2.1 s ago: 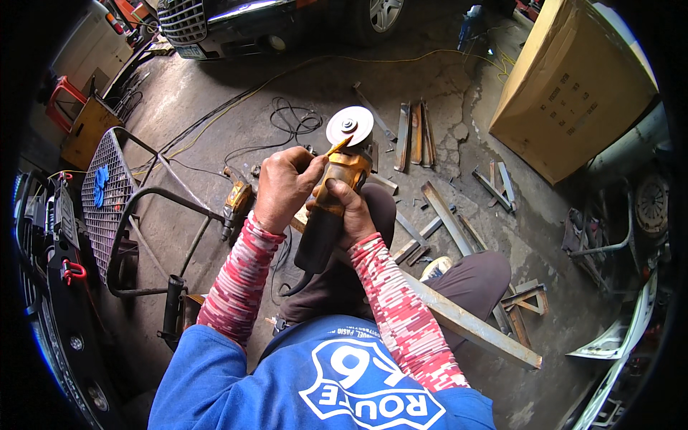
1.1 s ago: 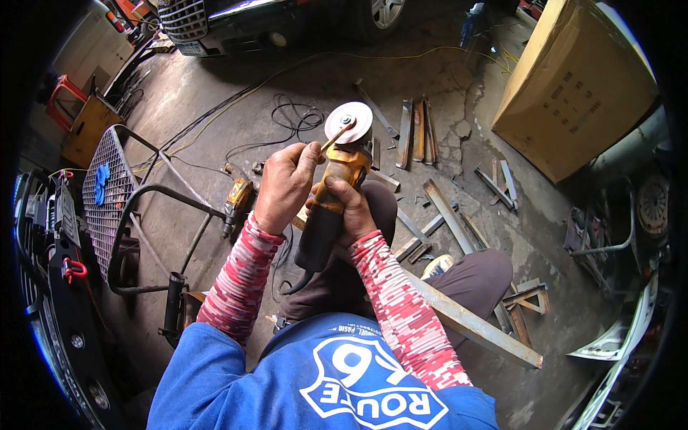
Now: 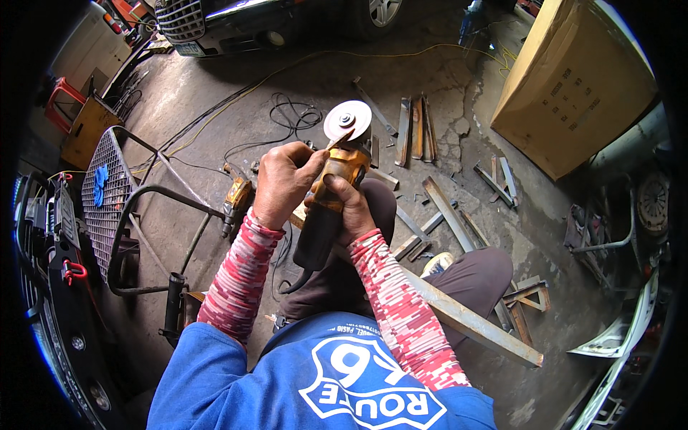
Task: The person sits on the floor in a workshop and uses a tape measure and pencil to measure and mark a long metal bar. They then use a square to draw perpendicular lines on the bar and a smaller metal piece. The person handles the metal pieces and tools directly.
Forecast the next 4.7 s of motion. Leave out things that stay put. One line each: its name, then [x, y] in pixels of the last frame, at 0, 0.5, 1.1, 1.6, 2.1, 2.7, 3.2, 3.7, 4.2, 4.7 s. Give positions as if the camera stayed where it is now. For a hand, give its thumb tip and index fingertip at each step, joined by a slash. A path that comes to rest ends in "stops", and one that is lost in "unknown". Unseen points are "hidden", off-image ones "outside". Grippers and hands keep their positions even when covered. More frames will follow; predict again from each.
yellow pencil: [333, 144] [334, 144] [327, 129] [334, 140] stops

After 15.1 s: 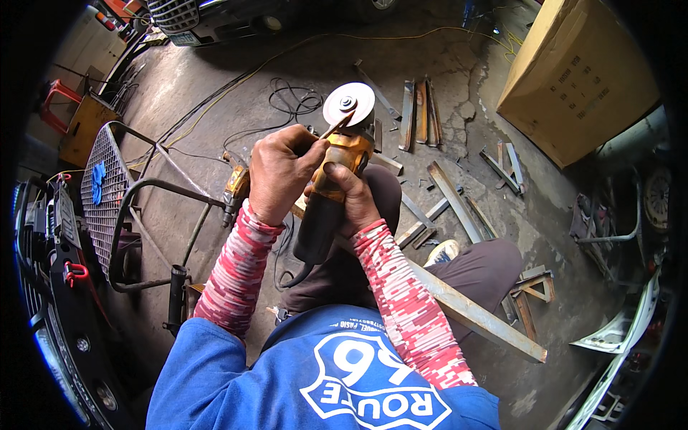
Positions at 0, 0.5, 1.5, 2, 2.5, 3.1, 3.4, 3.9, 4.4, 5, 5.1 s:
yellow and black angle grinder: [333, 182] [332, 181] [321, 173] [272, 190] [240, 218] [259, 251] [256, 261] [261, 266] [254, 254] stops
yellow pencil: [333, 129] [332, 130] [273, 207] [236, 229] [217, 245] [255, 270] [259, 269] [268, 269] [277, 268] [239, 241] [224, 244]
long rusty metal bar: [421, 276] [421, 276] [421, 276] [421, 276] [390, 253] [408, 245] [405, 252] [424, 213] [368, 255] [385, 232] [385, 232]
left hand: [322, 142]/[314, 145] [323, 144]/[315, 145] [315, 240]/[281, 224] [277, 257]/[266, 233] [247, 254]/[243, 247] [272, 263]/[262, 270] [274, 273]/[261, 281] [285, 277]/[270, 287] [258, 250]/[269, 256] [252, 220]/[263, 218] [242, 214]/[254, 211]
right hand: [333, 165]/[319, 165] [332, 163]/[319, 162] [343, 160]/[309, 166] [270, 191]/[263, 171] [393, 245]/[396, 233] [429, 306]/[446, 275] [433, 305]/[441, 271] [438, 293]/[453, 260] [401, 282]/[419, 235] [449, 267]/[450, 248] [433, 312]/[437, 294]

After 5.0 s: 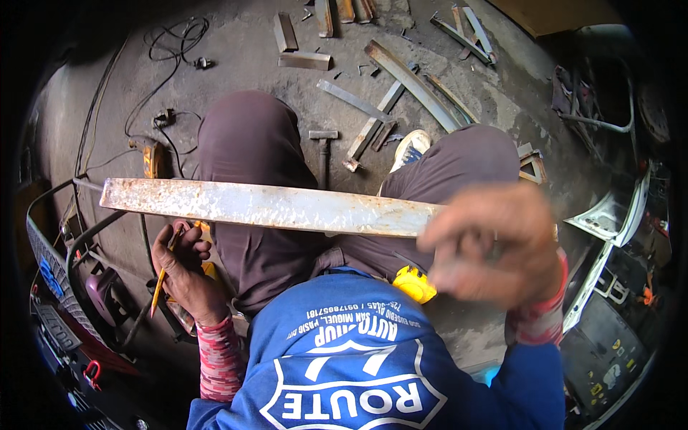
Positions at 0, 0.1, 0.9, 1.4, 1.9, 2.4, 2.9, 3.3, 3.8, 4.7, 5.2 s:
yellow pencil: [161, 277] [151, 292] [372, 330] [313, 322] [147, 291] [143, 253] [123, 209] [111, 234] [105, 232] [96, 226] [98, 224]
yellow tape measure: [414, 284] [414, 284] [421, 313] [380, 320] [443, 334] [429, 323] [397, 314] [439, 306] [441, 293] [461, 281] [459, 282]
left hand: [157, 248]/[172, 226] [145, 249]/[159, 225] [397, 338]/[416, 320] [357, 355]/[366, 318] [171, 263]/[170, 241] [133, 210]/[136, 193] [120, 188]/[126, 173] [113, 182]/[119, 176] [109, 185]/[116, 171] [109, 179]/[115, 170] [107, 176]/[114, 170]
right hand: [435, 271]/[430, 226] [418, 314]/[421, 281] [413, 326]/[426, 297] [384, 324]/[361, 283] [424, 295]/[434, 283] [431, 267]/[432, 259] [400, 254]/[407, 251] [436, 255]/[442, 257] [435, 249]/[450, 268] [435, 238]/[450, 249] [436, 238]/[451, 251]

